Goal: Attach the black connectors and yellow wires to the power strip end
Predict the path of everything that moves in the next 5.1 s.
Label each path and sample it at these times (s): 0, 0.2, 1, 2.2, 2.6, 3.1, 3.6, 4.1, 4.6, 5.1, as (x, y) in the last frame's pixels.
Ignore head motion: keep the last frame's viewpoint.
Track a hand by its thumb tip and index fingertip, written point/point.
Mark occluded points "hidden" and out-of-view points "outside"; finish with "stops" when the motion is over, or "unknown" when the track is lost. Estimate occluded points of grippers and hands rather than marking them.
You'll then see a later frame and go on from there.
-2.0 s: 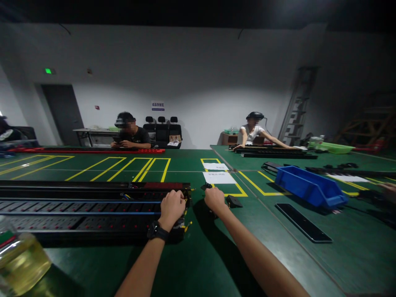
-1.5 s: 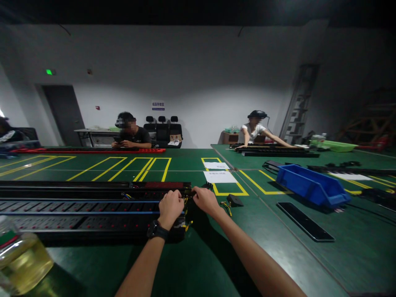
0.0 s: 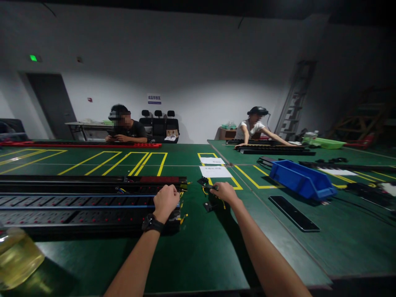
right hand: (212, 190)/(213, 189) (206, 185)/(207, 183) (178, 180)/(179, 184) (194, 202)/(195, 207) (195, 197)/(196, 202) (195, 199)/(197, 204) (195, 200)/(197, 205) stops

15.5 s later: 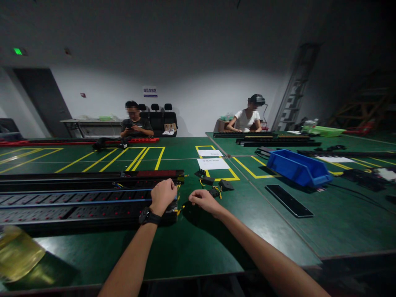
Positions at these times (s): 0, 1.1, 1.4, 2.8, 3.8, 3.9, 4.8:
left hand: (173, 187)/(173, 189) (173, 187)/(173, 189) (173, 187)/(173, 189) (173, 187)/(173, 189) (183, 196)/(182, 199) (179, 197)/(178, 199) (173, 203)/(173, 205)
right hand: (190, 199)/(190, 202) (190, 199)/(190, 202) (190, 199)/(190, 202) (190, 200)/(189, 201) (186, 199)/(187, 196) (185, 203)/(185, 199) (184, 208)/(183, 208)

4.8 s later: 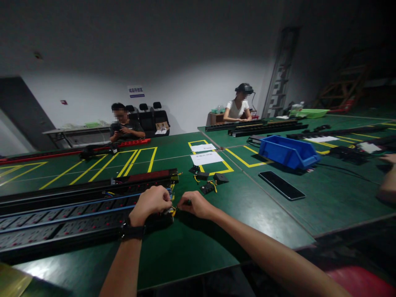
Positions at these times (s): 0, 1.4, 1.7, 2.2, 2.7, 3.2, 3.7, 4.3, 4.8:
left hand: (167, 205)/(168, 207) (168, 204)/(169, 205) (170, 206)/(172, 208) (176, 203)/(172, 207) (176, 207)/(171, 213) (175, 189)/(170, 199) stops
right hand: (180, 208)/(179, 209) (180, 208)/(180, 210) (180, 208)/(180, 209) (180, 208)/(180, 208) (182, 209)/(180, 206) (184, 209)/(180, 207) (185, 209)/(180, 207) (184, 203)/(183, 200) (205, 185)/(208, 187)

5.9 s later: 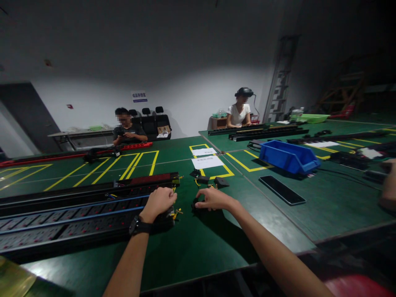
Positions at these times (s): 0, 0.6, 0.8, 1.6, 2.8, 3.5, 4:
black connector with yellow wires: (198, 203) (191, 210) (187, 211) (186, 209) (181, 213) (182, 212) (180, 217)
left hand: (174, 194)/(170, 202) (174, 194)/(170, 203) (174, 194)/(170, 203) (174, 204)/(171, 206) (170, 194)/(168, 199) stops
right hand: (196, 206)/(197, 200) (193, 218)/(189, 208) (187, 218)/(183, 210) (188, 211)/(183, 208) (182, 213)/(176, 212) (186, 212)/(178, 204) (214, 182)/(215, 181)

